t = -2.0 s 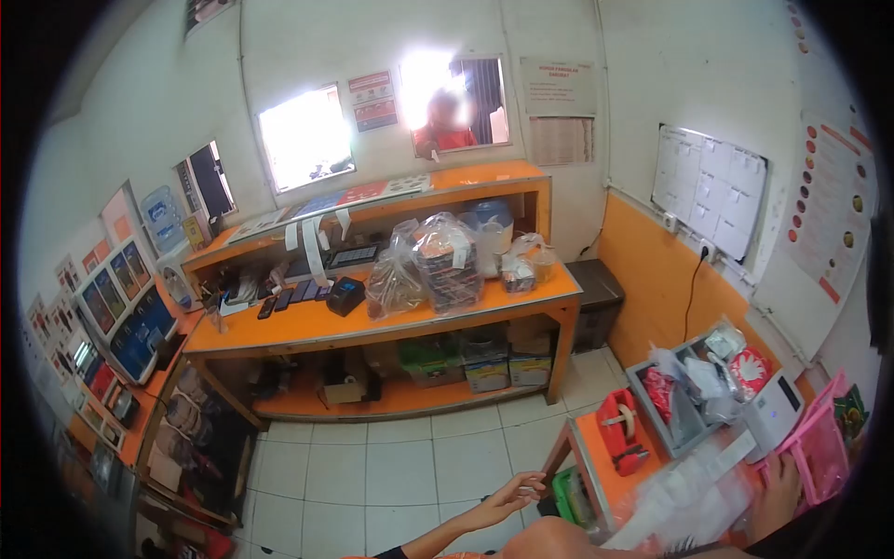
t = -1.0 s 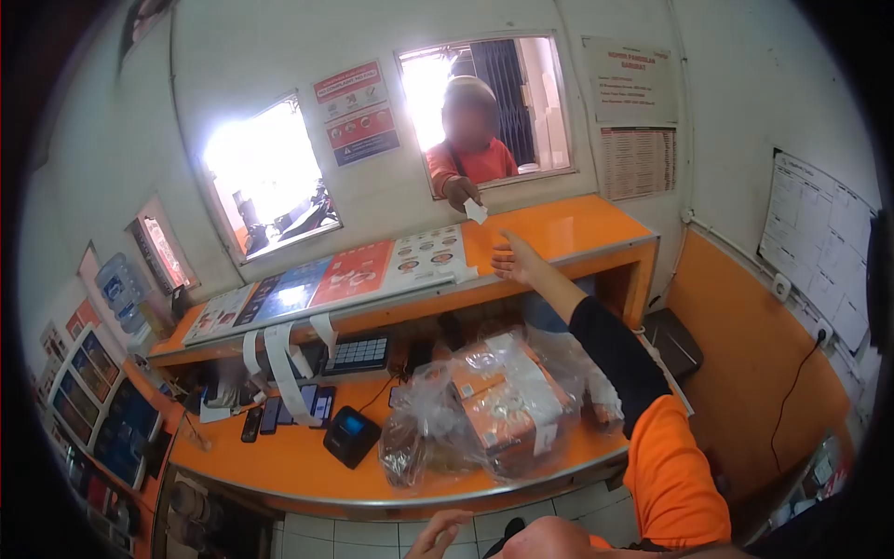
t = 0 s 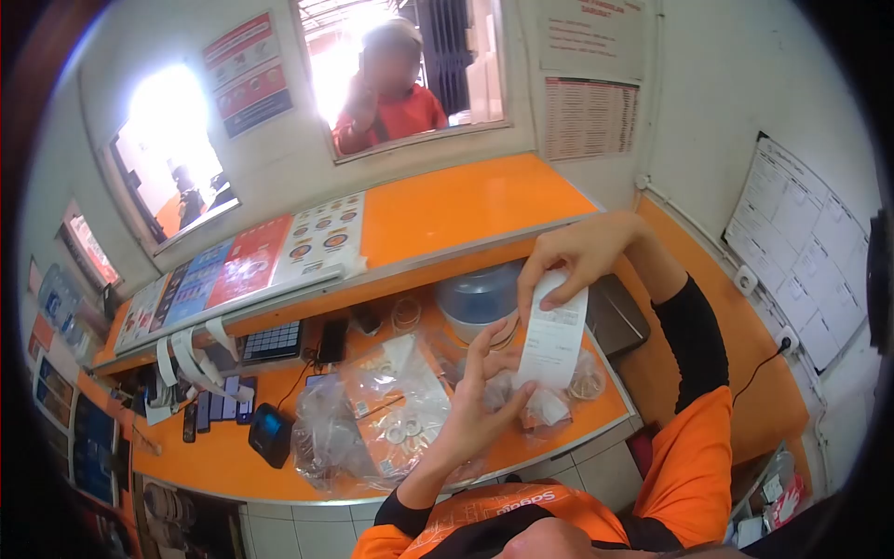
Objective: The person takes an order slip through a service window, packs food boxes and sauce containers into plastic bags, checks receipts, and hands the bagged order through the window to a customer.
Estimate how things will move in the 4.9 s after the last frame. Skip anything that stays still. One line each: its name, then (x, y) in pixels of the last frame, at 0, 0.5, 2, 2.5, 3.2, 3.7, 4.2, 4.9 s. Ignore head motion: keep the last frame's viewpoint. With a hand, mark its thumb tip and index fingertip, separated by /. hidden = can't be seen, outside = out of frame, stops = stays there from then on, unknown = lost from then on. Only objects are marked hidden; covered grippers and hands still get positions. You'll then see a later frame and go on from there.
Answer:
small white order slip: (553, 333) (543, 286) (443, 195) (440, 191) (444, 186) (445, 183) (439, 172) (430, 142)
left hand: (531, 389)/(500, 321) (538, 391)/(504, 340) (422, 418)/(423, 405) (413, 413)/(415, 402) (403, 424)/(407, 412) (399, 433)/(399, 420) stops
right hand: (550, 313)/(530, 323) (538, 253)/(520, 255) (442, 194)/(443, 177) (437, 194)/(438, 175) (433, 196)/(435, 178) (432, 200)/(434, 179) (415, 200)/(425, 166) (406, 181)/(415, 142)

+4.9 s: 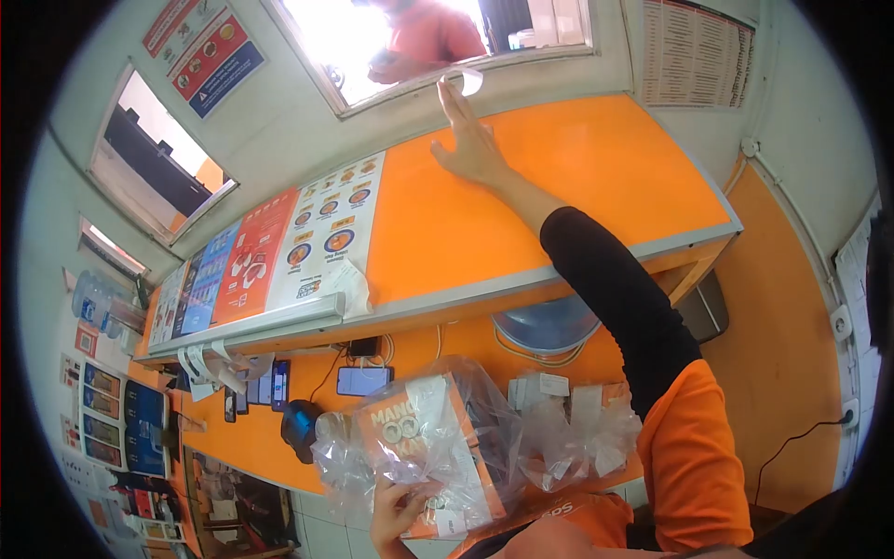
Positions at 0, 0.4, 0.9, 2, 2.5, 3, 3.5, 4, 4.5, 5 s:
small white order slip: (465, 82) (461, 78) (449, 126) (256, 372) (262, 368) (266, 362) (260, 366) (269, 363) (260, 369) (257, 415)
left hand: (426, 496)/(420, 488) (428, 494)/(425, 481) (428, 494)/(426, 482) (423, 502)/(426, 488) (418, 503)/(420, 491) stops
right hand: (434, 146)/(442, 82) (434, 146)/(442, 84) (443, 141)/(434, 113) (278, 355)/(259, 346) (295, 350)/(273, 339) (308, 355)/(278, 339) (295, 358)/(268, 339) (303, 357)/(279, 334) (297, 375)/(270, 357) outside

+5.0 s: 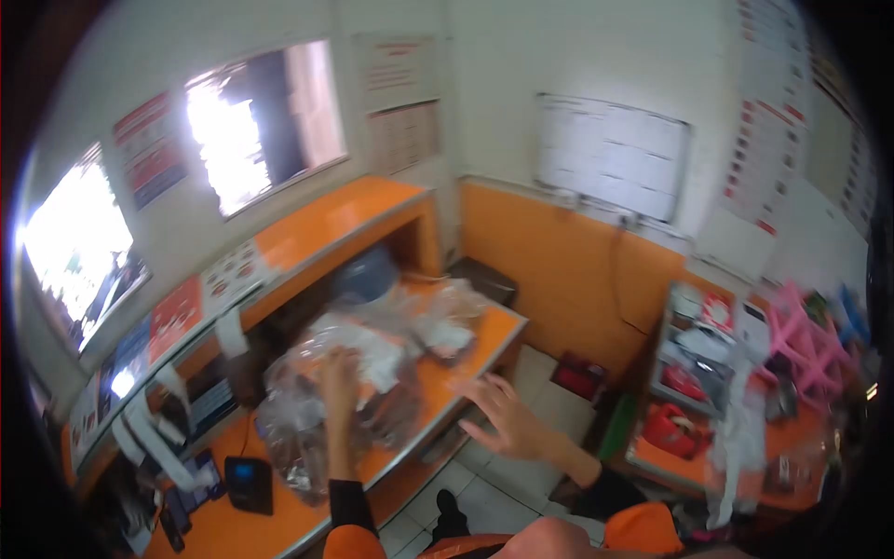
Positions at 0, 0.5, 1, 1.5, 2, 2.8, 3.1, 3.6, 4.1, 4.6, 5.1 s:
clear plastic bag with red food box: hidden (787, 471) (787, 471) (795, 466) (802, 465) (818, 453) (815, 458) (814, 460) (805, 467) stops
curled white paper receipt: hidden (800, 474) (800, 474) (800, 474) (801, 469) (769, 470) (769, 461) (736, 494) (752, 493) (743, 503) (736, 510)
left hand: (351, 367)/(350, 356) (658, 412)/(661, 393) (808, 462)/(812, 444) (819, 436)/(820, 426) (824, 435)/(821, 425) (829, 429)/(821, 425) (816, 425)/(813, 427) (818, 442)/(817, 427) (788, 483)/(789, 475) (795, 483)/(787, 477) (787, 491)/(785, 476)
right hand: (468, 427)/(455, 384) (689, 556)/(708, 532) (785, 520)/(797, 503) (842, 419)/(848, 406) unknown

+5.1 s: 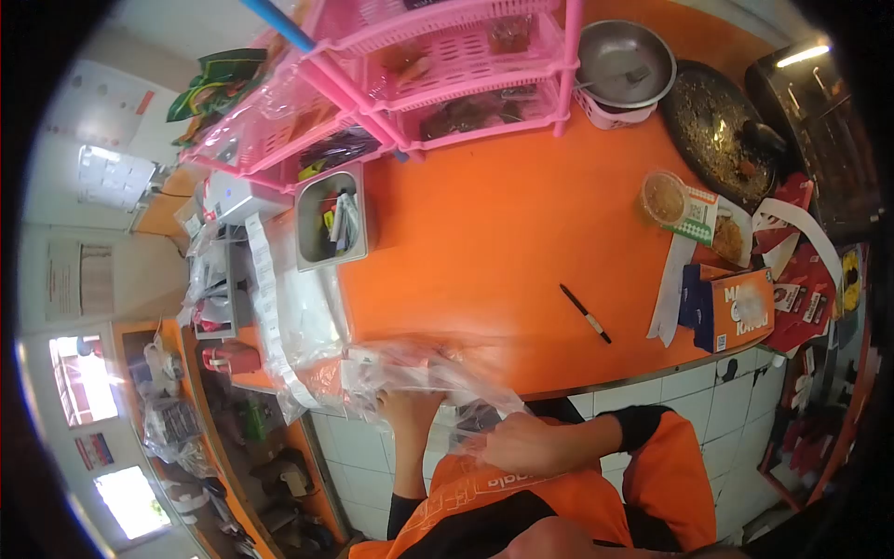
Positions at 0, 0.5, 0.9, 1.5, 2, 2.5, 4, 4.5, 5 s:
clear plastic bag with red food box: (412, 380) (369, 430) (291, 482) (300, 452) (356, 452) (387, 410) (355, 392) (366, 393) (360, 416)
curled white paper receipt: (408, 375) (402, 376) (335, 447) (324, 418) (366, 422) (408, 367) (353, 374) (376, 371) (373, 387)
thin clear zip tie: hidden hidden hidden hidden hidden hidden hidden (297, 217) (440, 322)
left hand: (438, 381)/(398, 364) (419, 389)/(381, 381) (265, 437)/(242, 420) (379, 446)/(339, 426) (358, 423)/(355, 389) (371, 377)/(379, 344) (385, 412)/(377, 385) (384, 394)/(391, 374) (394, 435)/(394, 415)
right hand: (500, 464)/(510, 456) (452, 497)/(433, 492) (419, 512)/(415, 495) (338, 416)/(332, 388) (352, 443)/(341, 422) (414, 400)/(411, 359) (341, 240)/(341, 237) (299, 233)/(299, 223) (442, 319)/(446, 304)

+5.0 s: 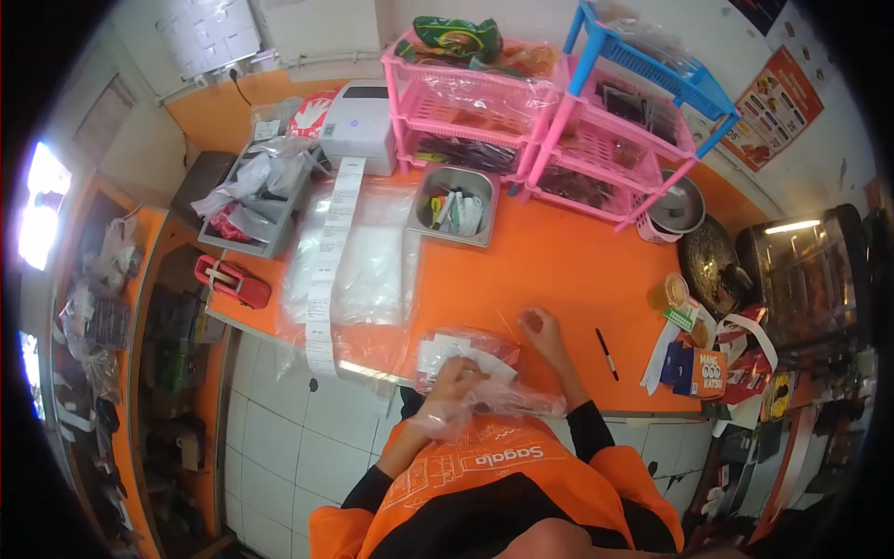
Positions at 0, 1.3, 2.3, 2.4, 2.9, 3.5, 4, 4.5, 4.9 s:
clear plastic bag with red food box: (471, 370) (468, 366) (472, 370) (474, 370) (476, 379) (250, 441) (168, 393) (127, 348) (109, 329)
curled white paper receipt: (461, 355) (467, 354) (466, 359) (468, 359) (460, 361) (237, 420) (164, 384) (126, 345) (108, 329)
thin clear zip tie: (511, 326) (467, 370) (475, 372) (477, 372) hidden hidden hidden hidden hidden
left hand: (481, 401)/(487, 382) (465, 361)/(466, 365) (468, 369)/(473, 370) (470, 370)/(473, 368) (475, 396)/(478, 375) (248, 475)/(238, 468) (156, 418)/(139, 417) (126, 360)/(114, 354) (118, 333)/(108, 318)
right hand: (515, 323)/(521, 312) (471, 395)/(472, 379) (476, 382)/(471, 381) (478, 379)/(475, 381) (494, 373)/(492, 364) (300, 449)/(293, 432) (189, 406)/(179, 371) (127, 347)/(114, 324) (90, 305)/(88, 307)

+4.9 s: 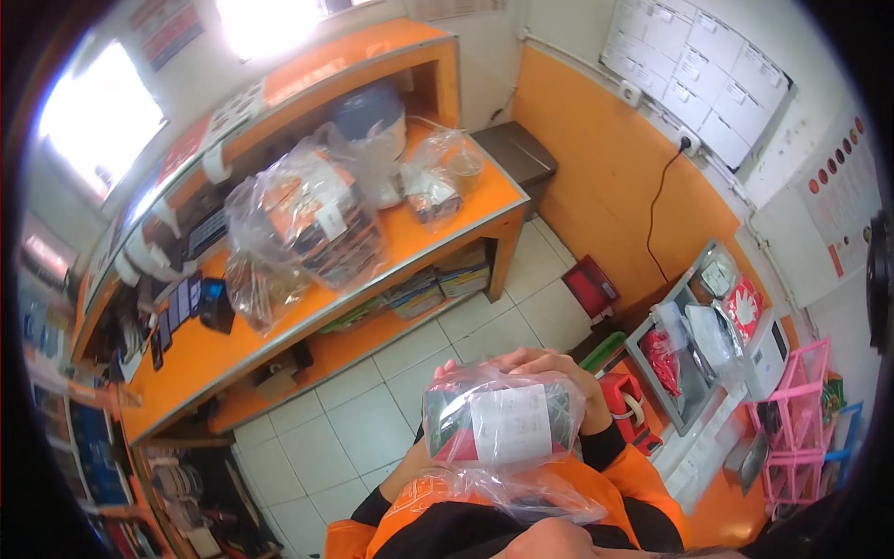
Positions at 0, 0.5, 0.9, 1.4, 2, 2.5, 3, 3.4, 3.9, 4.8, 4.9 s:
clear plastic bag with red food box: (503, 419) (483, 343) (625, 438) (695, 538) (696, 532) (696, 532) (696, 532) (696, 532) (696, 532) (691, 541) (681, 537)
curled white paper receipt: (510, 425) (490, 352) (655, 450) (697, 541) (693, 540) (693, 540) (693, 540) (693, 540) (696, 541) (701, 544) hidden
long strip of printed white labels: (705, 440) (705, 440) (705, 440) (697, 453) (707, 460) (709, 451) (713, 453) (712, 466) stops
left hand: (498, 420)/(455, 350) (482, 347)/(475, 268) (586, 440)/(640, 393) (641, 509)/(655, 503) (656, 509)/(667, 502) (689, 465)/(691, 444) (701, 468)/(709, 445) (701, 476)/(707, 455) (709, 475)/(715, 456) outside/(699, 558) outside/(692, 557)
right hand: (540, 395)/(515, 379) (521, 352)/(506, 284) (653, 471)/(655, 445) (702, 553)/(700, 545) (691, 500)/(704, 499) (701, 480)/(717, 472) (711, 475)/(714, 471) (711, 482)/(711, 482) (713, 478)/(714, 478) (746, 536)/(747, 537) (726, 529)/(728, 528)

